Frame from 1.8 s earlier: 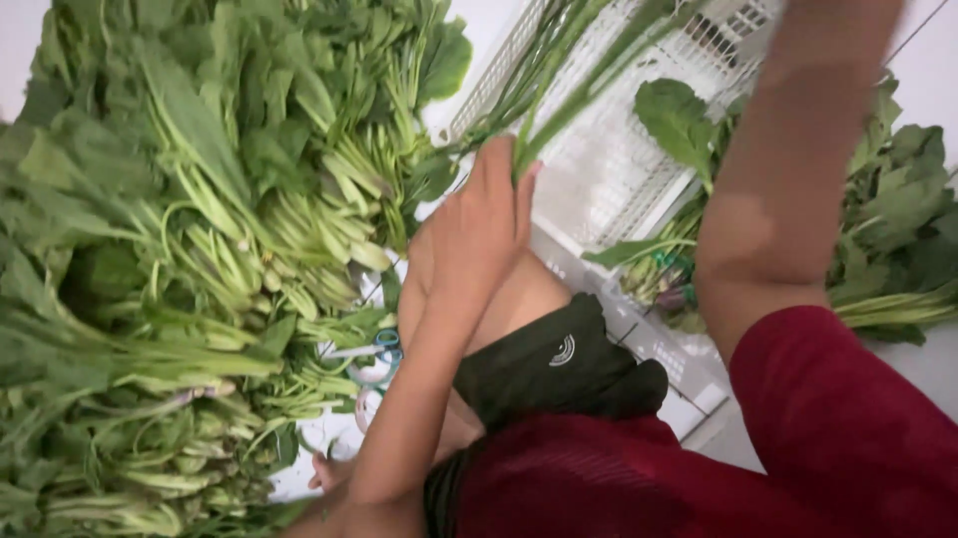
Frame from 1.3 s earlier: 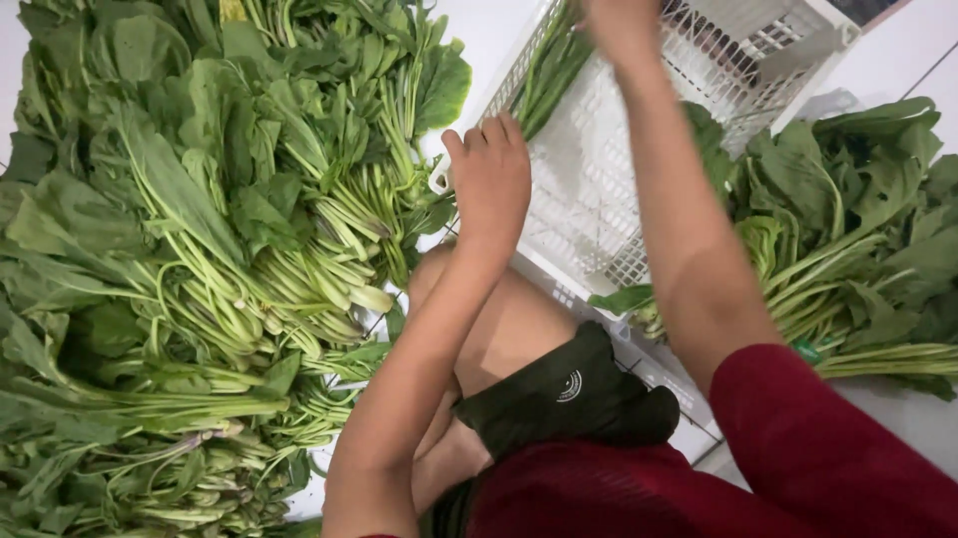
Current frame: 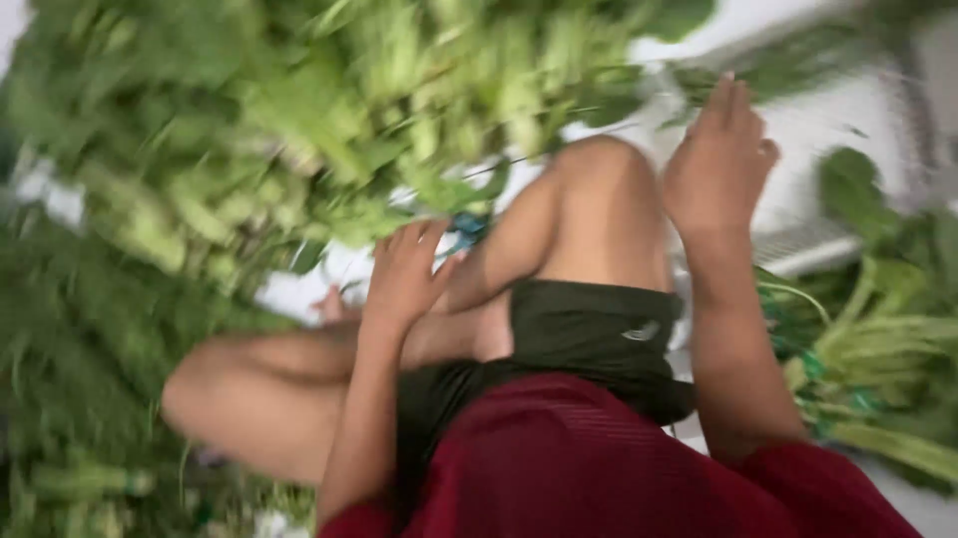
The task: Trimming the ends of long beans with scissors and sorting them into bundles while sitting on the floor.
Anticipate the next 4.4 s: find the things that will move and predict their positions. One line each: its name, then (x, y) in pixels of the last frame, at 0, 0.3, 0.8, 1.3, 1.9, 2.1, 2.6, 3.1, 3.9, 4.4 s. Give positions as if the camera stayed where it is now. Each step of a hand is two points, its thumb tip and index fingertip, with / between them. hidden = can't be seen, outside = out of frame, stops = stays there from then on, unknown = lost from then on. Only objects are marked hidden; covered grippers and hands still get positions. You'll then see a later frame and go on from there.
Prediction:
bunch of long beans: hidden hidden hidden hidden (42, 399) (55, 371) (116, 432) (169, 431) (173, 451) (190, 389)
left hand: (454, 259)/(446, 222) (365, 253)/(342, 223) (65, 463)/(49, 457) (81, 396)/(56, 402) (109, 461)/(106, 436) (142, 471)/(162, 451) (13, 403)/(57, 362) (162, 466)/(179, 430) (60, 470)/(95, 406) (60, 387)/(65, 390)
right hand: (688, 145)/(720, 85) (489, 266)/(492, 219) (153, 426)/(126, 408) (128, 350)/(147, 326) (43, 383)/(68, 395) (53, 365)/(76, 390) (260, 493)/(274, 504) (332, 466)/(284, 420) (316, 476)/(309, 483) (291, 457)/(284, 467)

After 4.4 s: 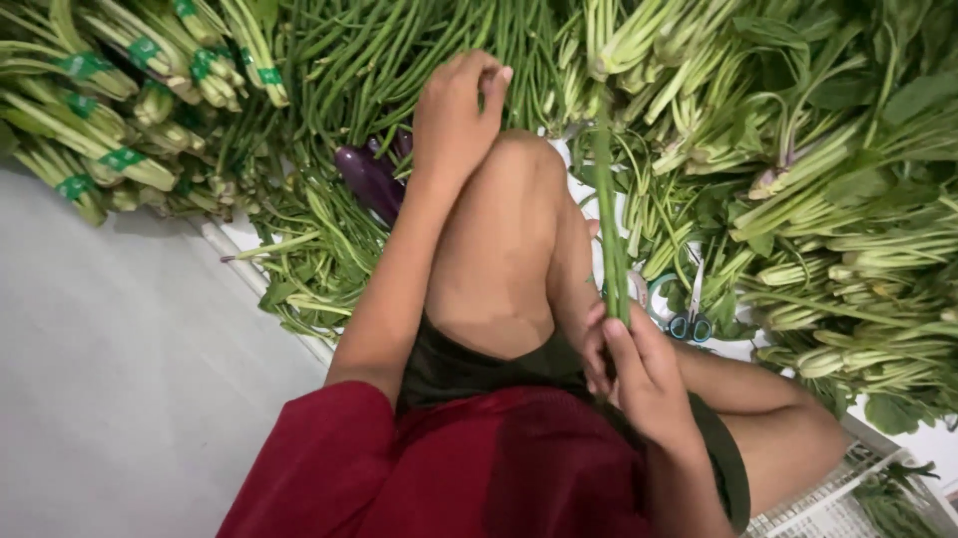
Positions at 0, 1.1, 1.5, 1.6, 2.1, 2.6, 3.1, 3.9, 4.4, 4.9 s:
bunch of long beans: (606, 194) (557, 159) (627, 184) (636, 208) (581, 262) (670, 314) (716, 367) (722, 450) (716, 419) (688, 429)
left hand: (506, 77)/(498, 80) (563, 232)/(573, 231) (592, 299)/(591, 336) (562, 249)/(576, 296) (589, 189)/(614, 178) (675, 332)/(685, 351) (673, 395)/(742, 238) (645, 253)/(683, 279) (751, 339)/(756, 369) (741, 338)/(748, 360)
right hand: (609, 322)/(587, 319) (578, 153)/(536, 151) (619, 210)/(599, 199) (633, 238)/(609, 223) (590, 356)/(573, 359) (751, 284)/(723, 194) (714, 327)/(694, 277) (812, 358)/(783, 333) (817, 354)/(826, 346) (813, 353)/(780, 337)

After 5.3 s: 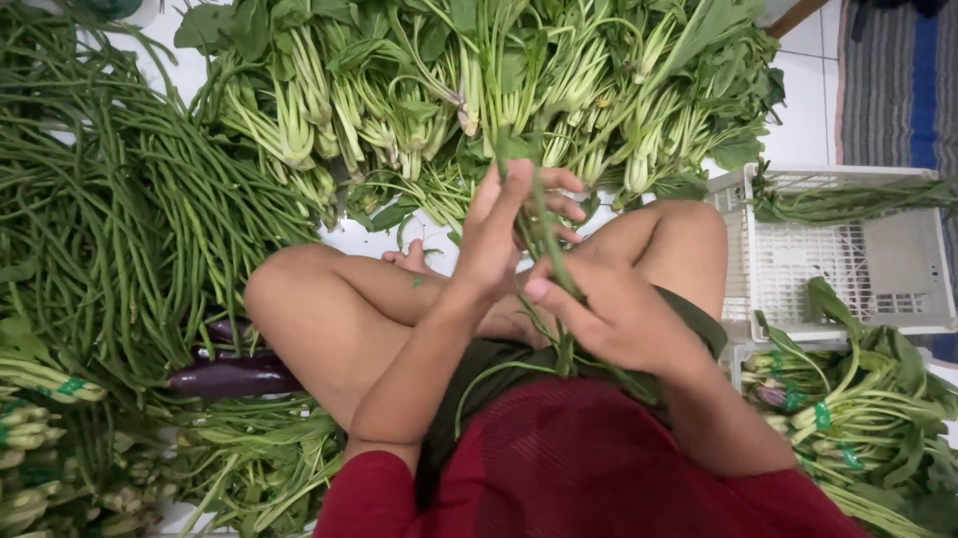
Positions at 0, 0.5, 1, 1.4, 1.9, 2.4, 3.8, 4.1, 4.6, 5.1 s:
bunch of long beans: (549, 254) (478, 254) (449, 226) (459, 218) (533, 254) (520, 280) (397, 242) (459, 236) (493, 309) (477, 317)
left hand: (516, 167)/(518, 183) (409, 135)/(399, 144) (320, 128)/(320, 134) (381, 126)/(384, 122) (524, 205)/(546, 197) (512, 188)/(528, 209) (103, 180)/(150, 175) (134, 143)/(178, 139) (358, 166)/(371, 190) (375, 174)/(381, 204)
right hand: (536, 282)/(537, 299) (538, 298)/(519, 284) (584, 280)/(568, 268) (627, 290)/(610, 286) (543, 188)/(525, 153) (552, 203)/(523, 149) (538, 309)/(528, 286) (663, 274)/(666, 261) (606, 285)/(632, 310) (500, 263)/(512, 269)

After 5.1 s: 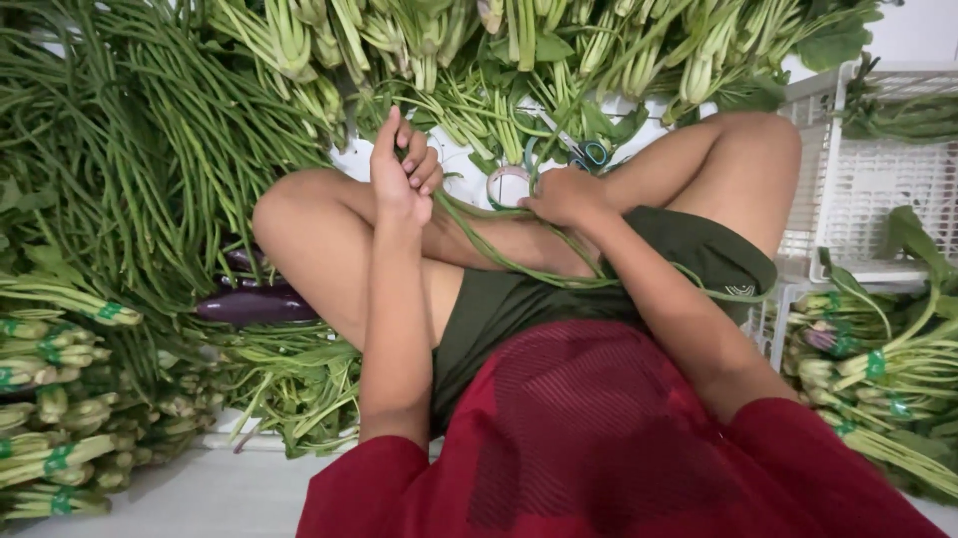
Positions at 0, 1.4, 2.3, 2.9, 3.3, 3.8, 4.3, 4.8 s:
bunch of long beans: (509, 257) (506, 250) (504, 253) (500, 251) (503, 247) (496, 212) (530, 173) (551, 246)
left hand: (386, 108)/(397, 142) (418, 105)/(440, 116) (471, 117)/(483, 126) (483, 129)/(471, 113) (477, 142)/(475, 115) (400, 97)/(396, 96) (354, 103)/(354, 107) (412, 137)/(435, 126)
right hand: (531, 198)/(546, 203) (629, 192)/(615, 177) (480, 149)/(477, 137) (471, 114)/(482, 118) (469, 123)/(476, 130) (474, 233)/(492, 230) (651, 220)/(653, 212) (612, 281)/(632, 264)

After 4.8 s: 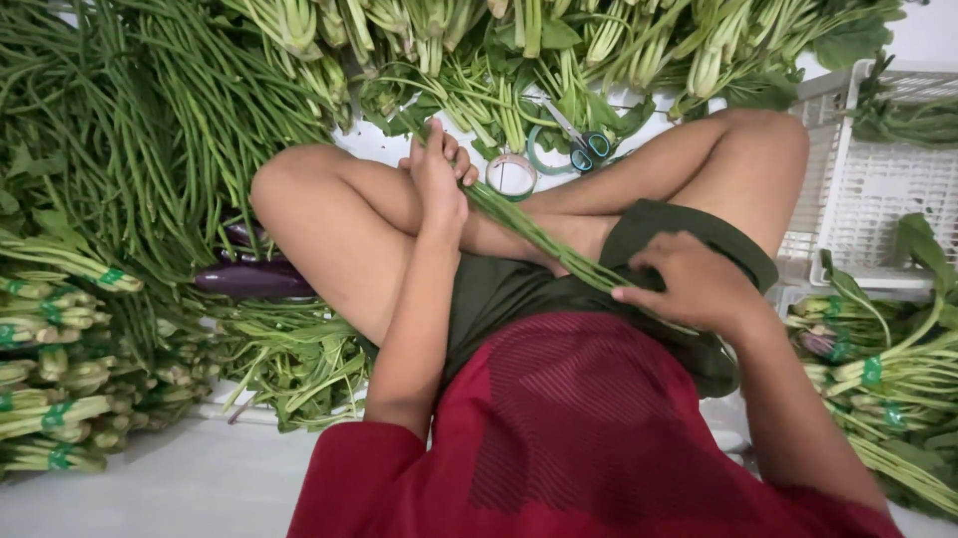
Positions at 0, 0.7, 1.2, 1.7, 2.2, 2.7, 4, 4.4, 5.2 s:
bunch of long beans: (554, 251) (566, 255) (566, 258) (567, 259) (567, 260) (556, 258) (553, 265) (554, 260) (562, 273)
roll of green tape: (510, 176) (518, 166) (530, 134) (544, 148) (548, 153) (549, 131) (547, 148) (574, 140) (559, 148)
left hand: (412, 144)/(435, 132) (439, 101)/(461, 126) (490, 101)/(487, 103) (535, 115)/(526, 100) (538, 107)/(535, 101) (541, 105)/(534, 93) (531, 107)/(527, 107) (509, 98)/(519, 106) (515, 118)/(519, 105)
right hand: (616, 287)/(636, 268) (544, 194)/(535, 175) (565, 127)/(551, 127) (580, 141)/(560, 91) (578, 119)/(567, 112) (589, 102)/(577, 97) (583, 98)/(575, 91) (605, 91)/(599, 84) (542, 114)/(545, 111)

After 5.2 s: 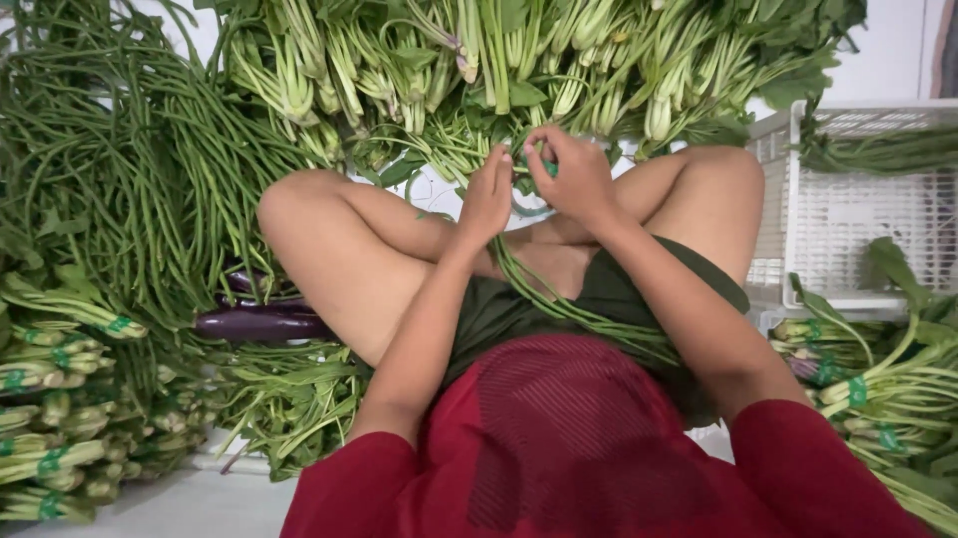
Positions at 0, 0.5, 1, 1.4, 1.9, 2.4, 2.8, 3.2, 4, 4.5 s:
roll of green tape: (545, 169) (542, 161) (553, 165) (544, 169) (546, 179) (545, 175) (548, 176) (539, 172) (536, 176) (531, 184)
left hand: (505, 155)/(507, 148) (520, 163)/(521, 149) (520, 150)/(525, 166) (521, 148)/(522, 158) (529, 153)/(527, 168) (513, 154)/(521, 166) (511, 162)/(518, 167) (527, 167)/(525, 174) (526, 159)/(521, 169) (519, 157)/(521, 171)
right hand: (529, 152)/(531, 149) (532, 147)/(542, 136) (533, 146)/(553, 144) (546, 169)/(555, 155) (546, 194)/(554, 183) (553, 185)/(559, 177) (552, 180)/(554, 173) (544, 171)/(542, 166) (538, 174)/(548, 172) (542, 182)/(541, 187)

